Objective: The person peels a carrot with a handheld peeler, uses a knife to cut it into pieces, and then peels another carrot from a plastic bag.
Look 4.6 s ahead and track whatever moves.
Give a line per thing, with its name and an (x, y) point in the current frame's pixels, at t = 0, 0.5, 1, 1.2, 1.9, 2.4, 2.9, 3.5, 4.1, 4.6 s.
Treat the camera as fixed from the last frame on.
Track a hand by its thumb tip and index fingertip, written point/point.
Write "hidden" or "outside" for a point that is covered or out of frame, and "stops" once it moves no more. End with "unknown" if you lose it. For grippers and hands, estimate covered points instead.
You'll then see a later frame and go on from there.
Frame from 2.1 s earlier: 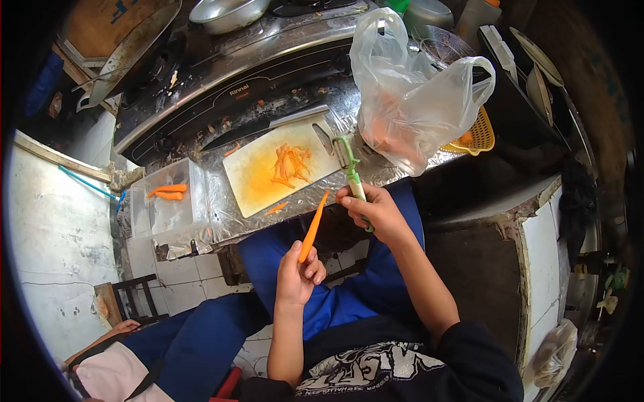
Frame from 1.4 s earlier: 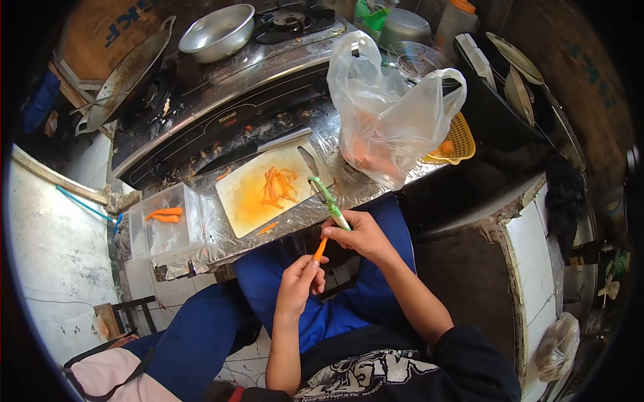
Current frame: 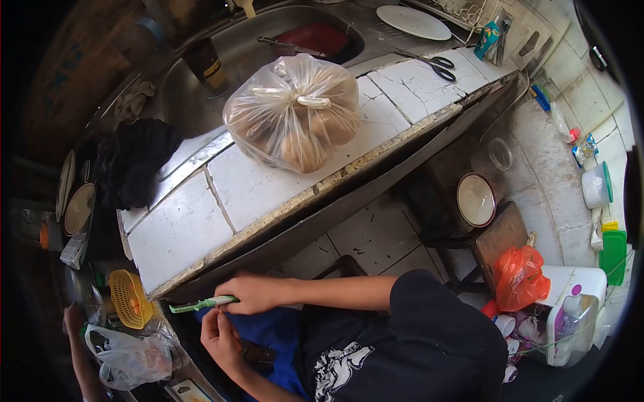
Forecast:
slender carrot: hidden hidden hidden hidden (363, 219) (356, 206) (351, 210) (354, 207) (354, 214) (343, 215)
green vegetable peeler: (206, 304) (213, 305) (210, 297) (216, 295) (395, 213) (387, 204) (384, 201) (396, 184) (396, 169) (399, 168)
left hand: (220, 313)/(220, 308) (228, 310)/(228, 305) (224, 309)/(224, 305) (231, 312)/(231, 306) (359, 236)/(364, 232) (354, 223)/(355, 215) (350, 228)/(349, 214) (349, 224)/(348, 214) (355, 226)/(350, 212) (347, 221)/(341, 212)
right hand: (225, 311)/(221, 305) (236, 310)/(230, 302) (232, 308)/(231, 303) (239, 310)/(233, 302) (404, 227)/(406, 213) (394, 220)/(396, 212) (391, 216)/(390, 208) (397, 205)/(396, 200) (378, 197)/(369, 196) (381, 191)/(372, 196)

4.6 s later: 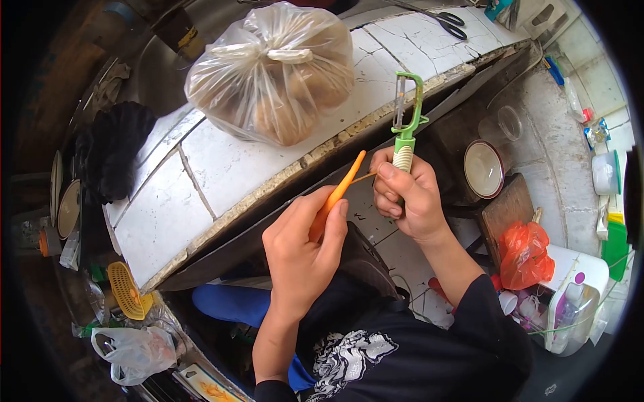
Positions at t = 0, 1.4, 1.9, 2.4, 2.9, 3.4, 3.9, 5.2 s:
slender carrot: (336, 195) outside outside outside outside (242, 395) outside outside
green vegetable peeler: (406, 136) (225, 353) (231, 347) (232, 349) (229, 350) (221, 362) (193, 379) (197, 375)
steel kitchen knife: hidden (201, 395) (201, 395) (201, 395) (201, 395) (201, 395) (201, 395) outside
left hand: (341, 202)/(334, 191) outside outside outside outside (246, 397)/(241, 390) outside outside
right hand: (383, 164)/(372, 170) (233, 359)/(230, 358) (239, 355)/(236, 352) (240, 358)/(237, 355) (234, 358)/(231, 355) (229, 370)/(225, 366) (196, 378)/(187, 382) (218, 401)/outside

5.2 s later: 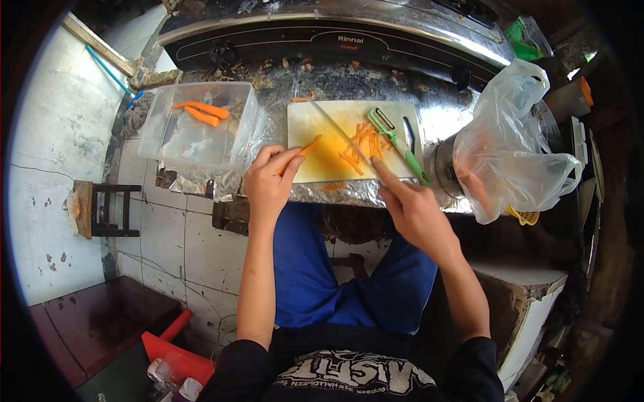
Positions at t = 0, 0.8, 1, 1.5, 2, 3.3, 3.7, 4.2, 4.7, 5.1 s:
slender carrot: (301, 153) (299, 154) (299, 155) (274, 143) (285, 166) (266, 198) (304, 163) (261, 180) (284, 180) (316, 165)
steel kitchen knife: (354, 147) (343, 162) (341, 162) (367, 162) (347, 183) (346, 200) (355, 203) (362, 167) (344, 98) (356, 96)
left hand: (301, 158)/(296, 149) (300, 158)/(296, 149) (300, 158)/(295, 149) (271, 152)/(268, 137) (275, 170)/(270, 163) (267, 163)/(264, 146) (323, 164)/(317, 148) (276, 151)/(272, 142) (273, 154)/(284, 146) (309, 133)/(323, 129)
right hand: (383, 192)/(377, 156) (379, 208)/(371, 175) (376, 205)/(365, 173) (398, 216)/(396, 181) (380, 241)/(379, 205) (391, 255)/(376, 224) (399, 257)/(382, 225) (410, 238)/(410, 208) (386, 121)/(377, 104) (398, 120)/(391, 104)

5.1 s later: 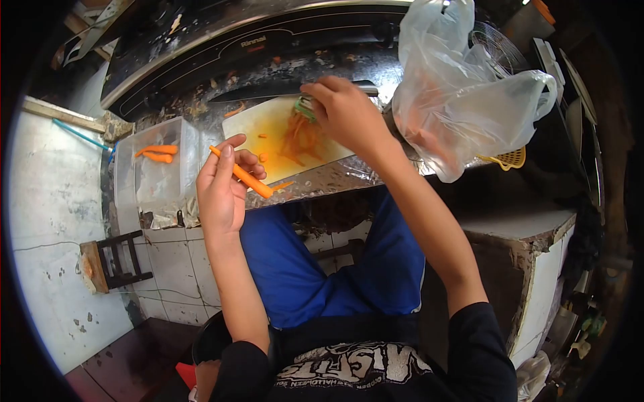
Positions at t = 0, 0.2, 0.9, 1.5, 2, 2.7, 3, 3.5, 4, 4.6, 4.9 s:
slender carrot: (243, 174) (276, 162) (435, 223) (466, 251) (465, 254) (459, 249) (452, 249) (435, 247) (410, 245) (155, 166) (151, 154)
steel kitchen knife: (290, 89) (304, 83) stops
left hand: (225, 147)/(242, 138) (260, 133)/(277, 125) (430, 216)/(428, 209) (446, 236)/(444, 229) (442, 236)/(442, 229) (437, 233)/(437, 226) (433, 236)/(435, 228) (418, 238)/(419, 231) (417, 234)/(419, 232) (138, 140)/(150, 139) (144, 134)/(140, 135)
right hand: (317, 101)/(306, 88) (331, 152)/(325, 139) (462, 242)/(457, 226) (486, 272)/(486, 256) (483, 275)/(485, 259) (477, 271)/(478, 256) (470, 268)/(470, 255) (454, 265)/(455, 250) (424, 270)/(421, 256) (400, 262)/(396, 252) (399, 264)/(396, 254)

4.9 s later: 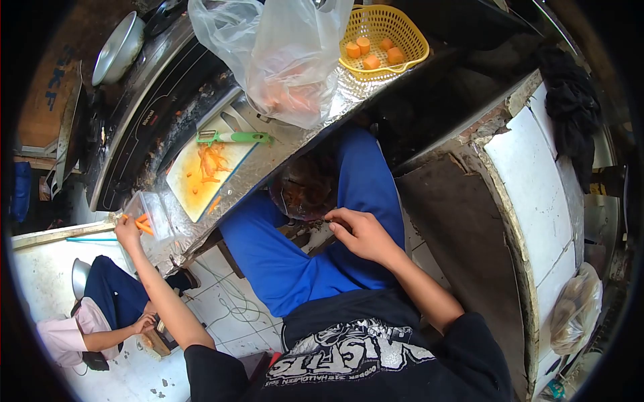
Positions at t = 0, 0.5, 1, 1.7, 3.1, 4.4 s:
slender carrot: (140, 225) (147, 237) stops
green vegetable peeler: (233, 137) (233, 137) (233, 137) (233, 137) (233, 137) (197, 210)
thick carrot: hidden hidden hidden hidden (141, 167) (193, 205)
left hand: (128, 213)/(128, 215) (150, 162)/(143, 151) (290, 58)/(297, 38) (285, 101)/(284, 66) (147, 186)/(145, 171) (199, 216)/(190, 215)
right hand: (332, 226)/(329, 218) (342, 192)/(335, 178) (334, 190)/(326, 182) (332, 190)/(330, 184) (285, 186)/(276, 176) (204, 216)/(205, 206)

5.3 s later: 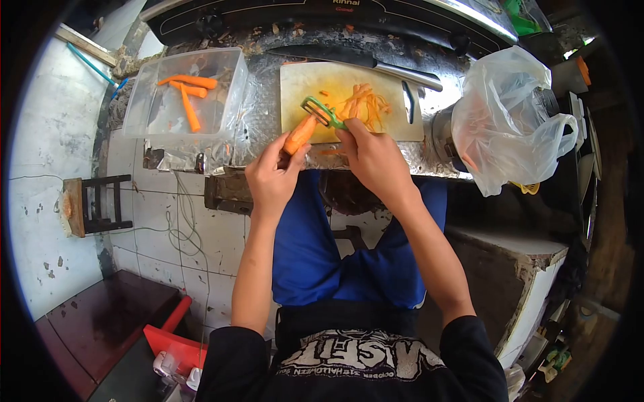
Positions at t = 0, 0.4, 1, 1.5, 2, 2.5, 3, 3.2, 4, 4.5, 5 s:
green vegetable peeler: (331, 119) (344, 110) (349, 95) (358, 86) (320, 122) (306, 127) (338, 92) (321, 101) (306, 131) (320, 95) (344, 83)
thick carrot: (301, 134) (306, 130) (304, 132) (302, 130) (298, 129) (299, 123) stops
right hand: (338, 130)/(348, 131) (350, 126)/(359, 126) (344, 115)/(359, 113) (345, 107)/(350, 103) (328, 134)/(338, 133) (311, 140)/(328, 144) (329, 106)/(344, 113) (310, 116)/(326, 118) (312, 138)/(333, 147) (324, 101)/(340, 120) (331, 94)/(347, 107)

